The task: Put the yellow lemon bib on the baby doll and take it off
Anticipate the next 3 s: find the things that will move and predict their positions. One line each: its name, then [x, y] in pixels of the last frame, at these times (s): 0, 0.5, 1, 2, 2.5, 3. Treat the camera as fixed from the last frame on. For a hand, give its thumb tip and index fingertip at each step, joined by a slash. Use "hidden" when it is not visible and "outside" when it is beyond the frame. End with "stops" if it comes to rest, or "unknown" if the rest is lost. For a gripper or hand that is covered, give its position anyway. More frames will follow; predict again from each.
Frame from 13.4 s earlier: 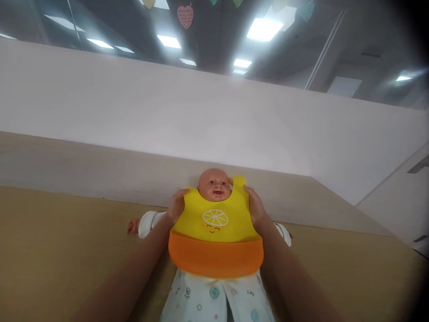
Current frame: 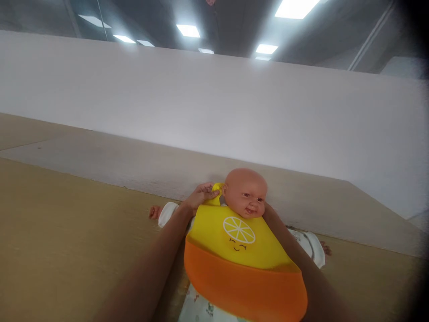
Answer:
yellow lemon bib with orange pocket: [240, 257] [238, 251] [234, 246] [233, 237] stops
baby doll in white pajamas: [245, 193] [236, 188] [236, 188] [233, 185] stops
left hand: [223, 195]/[222, 192] [222, 190]/[219, 190] [218, 186]/[218, 191] [219, 186]/[212, 178] [218, 185]/[209, 179] [217, 185]/[213, 181]

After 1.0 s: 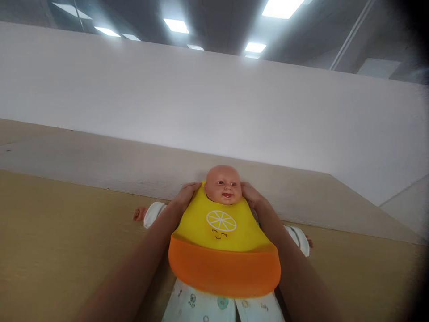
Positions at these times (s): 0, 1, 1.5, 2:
yellow lemon bib with orange pocket: [222, 241] [221, 234] stops
left hand: [205, 184]/[206, 189] [207, 184]/[201, 177] [205, 184]/[198, 178] [205, 184]/[202, 180]
right hand: [232, 189]/[228, 188] [230, 192]/[227, 193] [228, 189]/[231, 193] [235, 194]/[234, 196]

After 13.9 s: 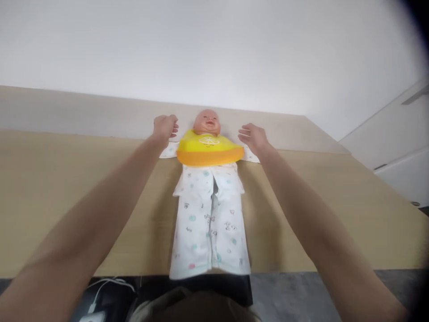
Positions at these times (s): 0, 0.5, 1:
right hand: [246, 126]/[246, 128] [224, 118]/[222, 122] [224, 112]/[216, 120]

